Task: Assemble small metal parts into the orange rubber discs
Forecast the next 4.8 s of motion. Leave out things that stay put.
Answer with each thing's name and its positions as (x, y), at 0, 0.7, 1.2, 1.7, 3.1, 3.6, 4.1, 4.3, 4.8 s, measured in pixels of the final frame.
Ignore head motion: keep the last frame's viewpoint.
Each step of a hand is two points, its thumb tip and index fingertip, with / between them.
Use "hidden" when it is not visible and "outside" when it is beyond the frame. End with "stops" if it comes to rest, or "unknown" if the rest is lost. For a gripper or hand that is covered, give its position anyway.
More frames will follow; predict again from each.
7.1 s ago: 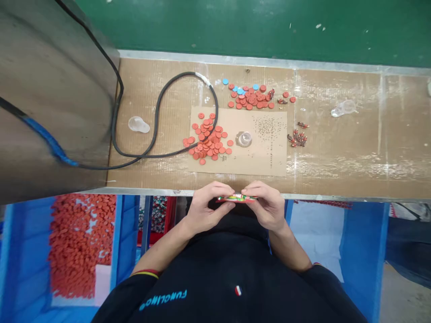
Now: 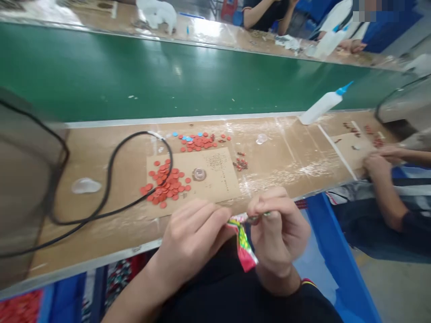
red and green snack packet: (242, 235) (231, 238) (242, 311) (247, 293) (217, 207) (220, 216) (225, 228) (212, 207) (218, 215)
left hand: (228, 216)/(226, 223) (219, 227)/(214, 229) unknown
right hand: (264, 217)/(248, 216) (230, 226)/(232, 225) outside (265, 281)/(247, 289) (219, 201)/(222, 205) unknown

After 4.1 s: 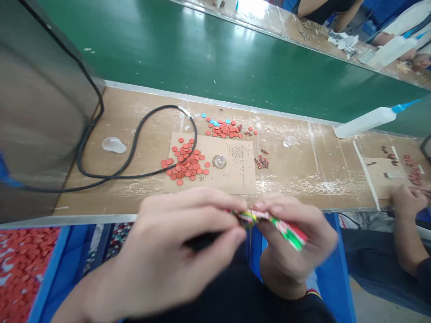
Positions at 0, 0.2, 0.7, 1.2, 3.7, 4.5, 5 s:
red and green snack packet: (268, 223) (247, 197) (253, 207) (256, 215) hidden hidden (247, 229)
left hand: (234, 228)/(249, 236) (231, 200)/(228, 210) (239, 207)/(246, 208) (242, 216)/(246, 216) unknown
right hand: (252, 226)/(261, 222) (233, 197)/(243, 187) (239, 201)/(248, 198) (237, 211)/(250, 209) unknown

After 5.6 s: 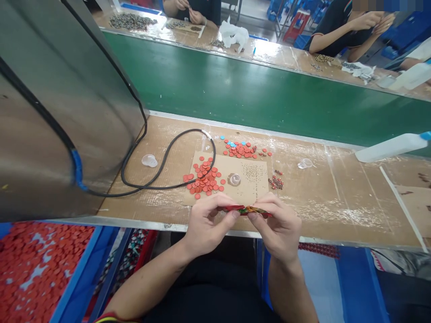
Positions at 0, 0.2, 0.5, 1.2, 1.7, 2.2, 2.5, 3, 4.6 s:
red and green snack packet: (244, 210) (244, 209) (225, 189) (249, 151) (244, 165) (242, 168) (240, 170) (245, 168) hidden
left hand: (239, 210)/(241, 211) (238, 209)/(240, 211) (222, 190)/(220, 190) (247, 151)/(245, 153) (237, 162)/(240, 164) (235, 166)/(238, 167) (234, 168)/(236, 170) (241, 170)/(241, 171) unknown
right hand: (247, 209)/(244, 211) (246, 210)/(244, 209) (274, 239)/(260, 242) (254, 154)/(251, 149) (247, 166)/(245, 161) (241, 169)/(237, 166) (240, 171)/(236, 169) (242, 170)/(240, 171) unknown

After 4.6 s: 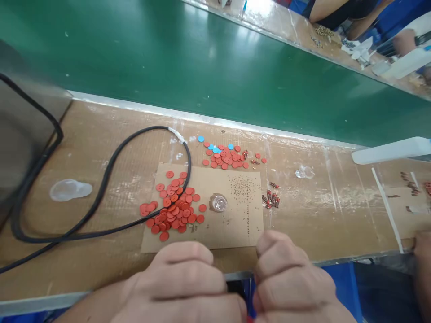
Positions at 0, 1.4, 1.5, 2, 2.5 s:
red and green snack packet: hidden hidden (240, 240) (233, 208) (288, 301)

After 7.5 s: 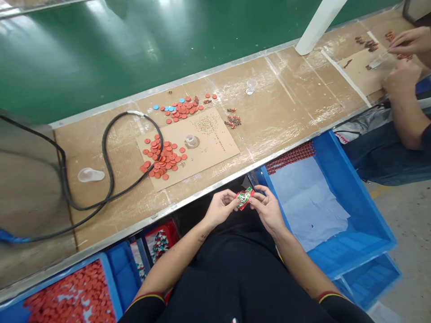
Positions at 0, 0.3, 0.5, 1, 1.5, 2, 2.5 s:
left hand: (246, 200)/(238, 202) (247, 198)/(237, 198) (237, 192)/(238, 199) (247, 203)/(240, 202) (246, 201)/(239, 201) (238, 193)/(241, 202) (248, 207)/(241, 205)
right hand: (248, 197)/(254, 189) (245, 197)/(247, 196) (249, 197)/(247, 200) (249, 202)/(239, 205) (244, 201)/(244, 195) (246, 201)/(245, 206) (246, 204)/(245, 209)

